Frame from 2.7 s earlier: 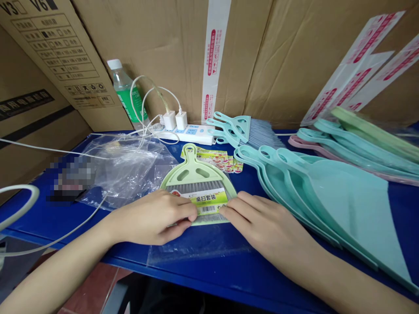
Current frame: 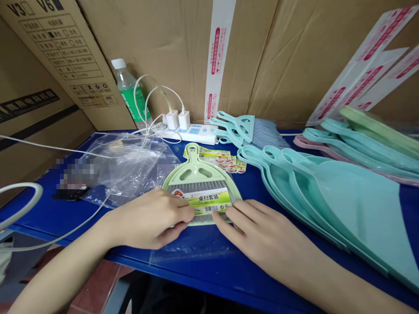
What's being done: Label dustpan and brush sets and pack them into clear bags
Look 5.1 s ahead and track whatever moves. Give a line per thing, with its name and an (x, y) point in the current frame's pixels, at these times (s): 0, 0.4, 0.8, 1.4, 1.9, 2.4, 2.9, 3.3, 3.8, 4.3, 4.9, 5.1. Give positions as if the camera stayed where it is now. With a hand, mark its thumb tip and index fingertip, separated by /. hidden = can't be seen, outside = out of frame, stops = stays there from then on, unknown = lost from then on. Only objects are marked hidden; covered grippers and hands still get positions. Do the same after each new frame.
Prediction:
green dustpan and brush set in clear bag: (199, 190) (199, 190) (199, 190) (199, 191) (198, 191) (199, 190) (203, 188) (207, 187) stops
left hand: (183, 221)/(179, 233) (171, 226)/(175, 235) (160, 229)/(170, 237) (171, 230)/(165, 234) (167, 177)/(163, 180) (169, 176)/(164, 170) (172, 173)/(169, 168) (176, 175)/(177, 176) (182, 217)/(185, 226) (176, 212)/(181, 222) (165, 219)/(171, 229) (166, 218)/(171, 229)
right hand: (231, 218)/(216, 217) (234, 213)/(220, 220) (232, 220)/(211, 219) (237, 218)/(215, 217) (239, 219)/(211, 221) (235, 220)/(208, 220) (232, 221)/(213, 219) (241, 219)/(217, 220) (243, 218)/(218, 220) (245, 213)/(218, 218) (242, 215)/(218, 218) (249, 218)/(217, 219)

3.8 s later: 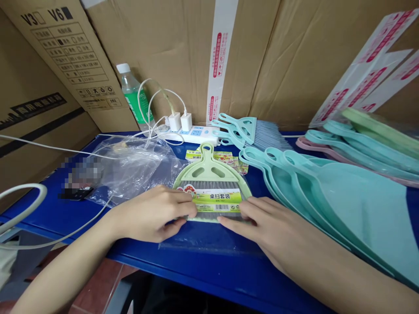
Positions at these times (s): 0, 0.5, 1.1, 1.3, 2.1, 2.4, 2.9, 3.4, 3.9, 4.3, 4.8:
left hand: (184, 217)/(187, 227) (178, 213)/(184, 223) (168, 219)/(173, 230) (168, 218)/(174, 229) (184, 218)/(175, 227) (185, 217)/(193, 222) (185, 219)/(201, 227) (185, 222)/(199, 230) (185, 225)/(197, 236) (186, 270)/(194, 236) (177, 246)/(194, 228)
right hand: (245, 219)/(219, 221) (247, 215)/(220, 219) (244, 217)/(220, 219) (251, 219)/(218, 220) (243, 226)/(213, 222) (240, 227)/(213, 223) (243, 225)/(212, 223) (247, 228)/(216, 227) (250, 227)/(218, 227) (236, 263)/(220, 231) (244, 257)/(223, 234)

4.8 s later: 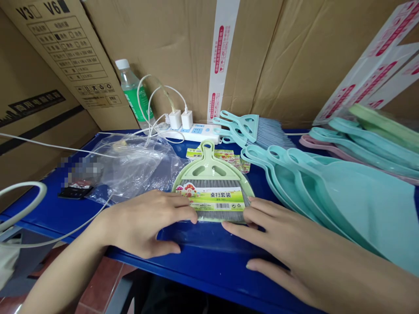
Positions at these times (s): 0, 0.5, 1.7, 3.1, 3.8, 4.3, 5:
left hand: (178, 246)/(195, 227) (158, 237)/(195, 227) (190, 221)/(192, 229) (187, 203)/(190, 211) (188, 199)/(186, 204) (182, 191)/(178, 193) (179, 190)/(173, 192)
right hand: (245, 257)/(225, 234) (247, 230)/(226, 231) (245, 230)/(232, 236) (251, 212)/(231, 216) (262, 212)/(235, 216) (259, 207)/(231, 209) (259, 210)/(228, 203)

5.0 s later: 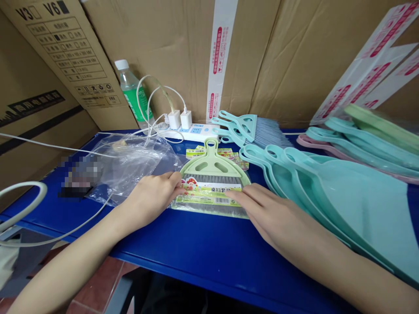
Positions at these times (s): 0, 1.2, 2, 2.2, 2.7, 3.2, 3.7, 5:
left hand: (178, 189)/(172, 191) (177, 183)/(177, 186) (178, 187)/(179, 189) (177, 187)/(186, 187) (194, 201)/(209, 196) (178, 197)/(188, 199) (174, 194)/(182, 202) (180, 182)/(179, 184)
right hand: (256, 208)/(226, 201) (255, 198)/(237, 196) (262, 201)/(229, 193) (259, 202)/(219, 195) (253, 201)/(222, 196) (258, 197)/(248, 210) (258, 199)/(247, 211) (253, 196)/(244, 198)

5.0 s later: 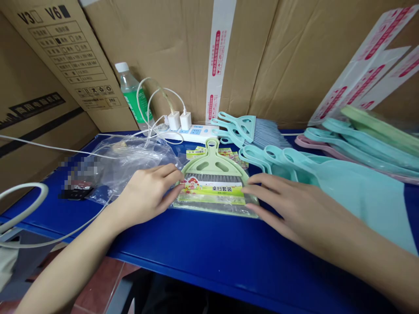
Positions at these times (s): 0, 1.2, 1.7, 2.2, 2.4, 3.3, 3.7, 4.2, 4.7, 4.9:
green dustpan and brush set in clear bag: (214, 180) (214, 180) (213, 179) (213, 180) (213, 179) (214, 173) (218, 171) (220, 169) (213, 174) (212, 174)
left hand: (180, 182)/(179, 185) (187, 191)/(180, 196) (183, 187)/(172, 195) (179, 186)/(178, 185) (179, 186)/(178, 185) (177, 176)/(176, 172) (178, 178)/(174, 172) (188, 178)/(180, 152) (199, 187)/(175, 140) (194, 184)/(175, 139)
right hand: (252, 196)/(244, 198) (250, 192)/(252, 204) (252, 192)/(250, 201) (250, 197)/(227, 198) (254, 199)/(237, 204) (245, 196)/(236, 177) (247, 184)/(253, 150) (246, 183)/(240, 148) (236, 195)/(232, 158) (238, 194)/(230, 158)

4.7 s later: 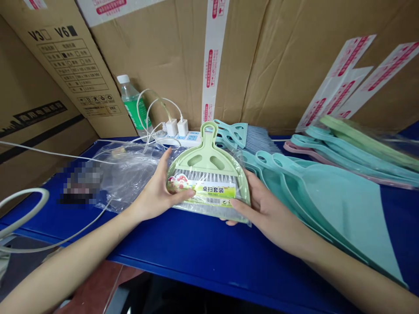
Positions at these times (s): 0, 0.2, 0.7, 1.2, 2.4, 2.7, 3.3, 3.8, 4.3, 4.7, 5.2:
left hand: (195, 190)/(173, 147) (190, 187)/(172, 145) (186, 187)/(176, 147) (185, 191)/(181, 153) (185, 196)/(185, 154) (196, 198)/(177, 153) (196, 196)/(183, 151) (203, 198)/(190, 156) (202, 195)/(189, 155) (198, 195)/(191, 154) (198, 195)/(192, 155)
right hand: (228, 197)/(226, 163) (230, 196)/(224, 163) (234, 199)/(224, 162) (238, 200)/(222, 163) (230, 201)/(222, 168) (226, 200)/(225, 165) (220, 199)/(231, 167) (219, 199)/(230, 166) (221, 197)/(230, 165) (225, 194)/(226, 162) (225, 199)/(223, 165)

